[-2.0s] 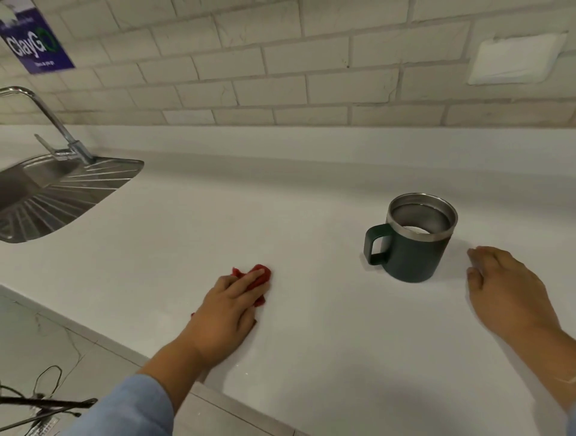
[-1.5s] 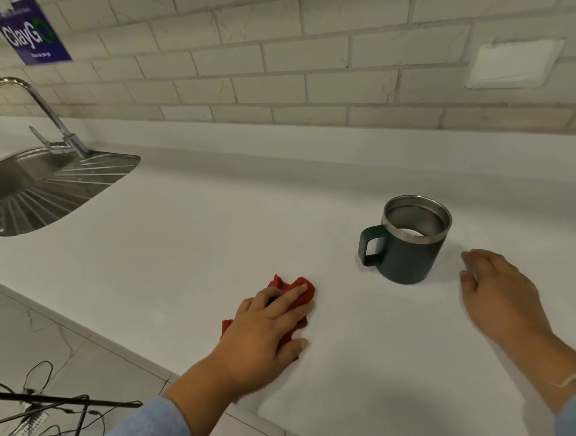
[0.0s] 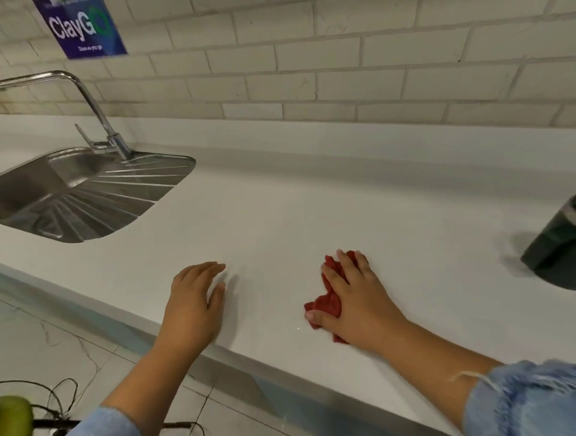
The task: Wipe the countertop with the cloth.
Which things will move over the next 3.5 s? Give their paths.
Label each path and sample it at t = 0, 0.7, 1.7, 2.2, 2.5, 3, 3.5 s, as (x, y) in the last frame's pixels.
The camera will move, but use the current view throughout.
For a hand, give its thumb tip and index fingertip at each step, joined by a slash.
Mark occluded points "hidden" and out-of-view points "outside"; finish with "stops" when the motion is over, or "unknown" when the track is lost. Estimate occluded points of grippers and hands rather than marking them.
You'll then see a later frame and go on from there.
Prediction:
red cloth: (333, 297) (448, 252) (447, 208) (304, 204) (287, 206) (258, 209) (358, 192)
left hand: (219, 285)/(222, 267) (202, 287)/(199, 269) (200, 270)/(194, 253) stops
right hand: (308, 310)/(323, 259) (425, 244)/(455, 229) (437, 207)/(460, 208) (302, 197)/(292, 192) unknown

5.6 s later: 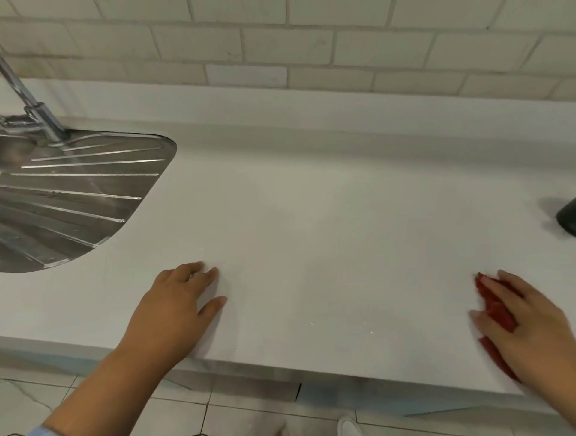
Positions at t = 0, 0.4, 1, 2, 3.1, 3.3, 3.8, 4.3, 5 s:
red cloth: (499, 316) (302, 290) (416, 239) (423, 190) (324, 159) (250, 176) (341, 170) (233, 232) (480, 276)
left hand: (221, 296)/(213, 267) (212, 293)/(206, 264) (177, 286)/(163, 258) (169, 263)/(153, 238) (169, 265)/(155, 236) (168, 264)/(154, 236) (166, 264)/(153, 237) (165, 263)/(152, 237) (207, 315)/(174, 274)
right hand: (475, 317)/(478, 282) (297, 284)/(306, 247) (415, 225)/(416, 212) (410, 191)/(417, 195) (315, 152)/(323, 150) (249, 176)/(236, 168) (336, 161)/(325, 153) (232, 220)/(217, 207) (476, 256)/(458, 248)

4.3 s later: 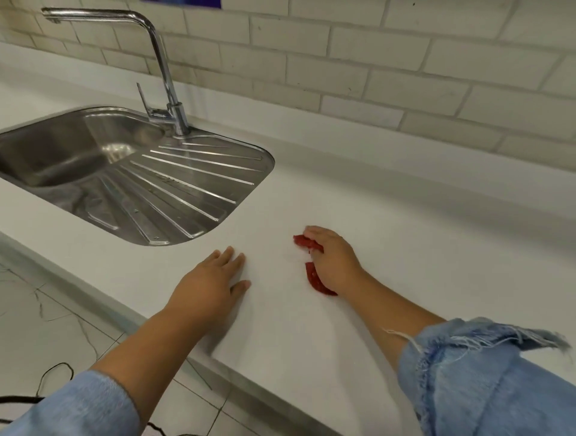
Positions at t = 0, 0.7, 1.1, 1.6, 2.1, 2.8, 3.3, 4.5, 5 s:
red cloth: (314, 263) outside (478, 376) (358, 291) (363, 265) (375, 224) (343, 235) (380, 335) (269, 272)
left hand: (248, 275)/(242, 246) (278, 344)/(255, 289) (280, 351)/(256, 292) (261, 345)/(254, 292) (232, 307)/(213, 263) (218, 301)/(217, 260) (217, 302)/(216, 261) (415, 377)/(405, 322) (273, 284)/(283, 269)
right hand: (317, 251)/(305, 233) outside (465, 391)/(472, 349) (360, 287)/(354, 266) (360, 279)/(364, 256) (372, 230)/(379, 220) (350, 228)/(335, 209) (460, 331)/(466, 306) (461, 330)/(463, 307)

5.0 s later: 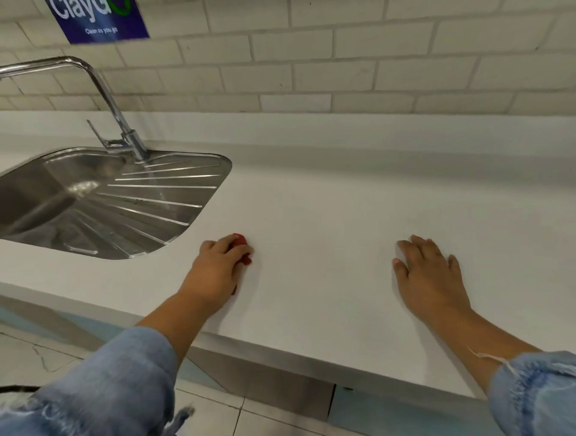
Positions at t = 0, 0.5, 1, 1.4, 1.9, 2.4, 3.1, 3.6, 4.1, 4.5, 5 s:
red cloth: (237, 253) (288, 256) (314, 248) (228, 217) (307, 226) (230, 186) (206, 213) (298, 266) (259, 278) (135, 250) (269, 244)
left hand: (242, 262)/(249, 248) (298, 272)/(300, 249) (323, 259)/(323, 237) (235, 224)/(236, 211) (314, 239)/(319, 221) (235, 191)/(235, 182) (208, 219)/(209, 209) (297, 266)/(310, 247) (270, 297)/(272, 266) (141, 250)/(141, 242) (276, 257)/(276, 232)
right hand: (401, 259)/(403, 242) (401, 259)/(402, 243) (400, 259)/(401, 243) (399, 260)/(401, 243) (360, 221)/(363, 207) (352, 219)/(353, 204) (352, 219)/(353, 205) (349, 229)/(351, 212) (348, 239)/(343, 221) stops

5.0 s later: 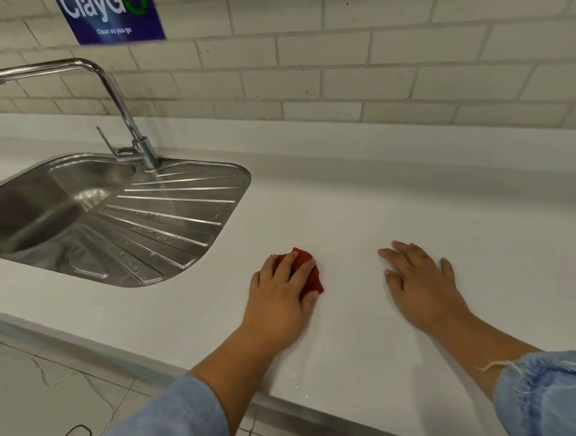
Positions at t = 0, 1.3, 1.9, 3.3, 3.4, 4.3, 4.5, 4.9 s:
red cloth: (302, 274) (268, 182) (297, 228) outside outside outside outside outside
left hand: (312, 290)/(311, 260) (278, 190)/(277, 179) (306, 243)/(305, 220) outside outside outside outside outside
right hand: (393, 268)/(383, 248) (407, 241)/(407, 222) (411, 243)/(411, 226) outside outside outside outside unknown

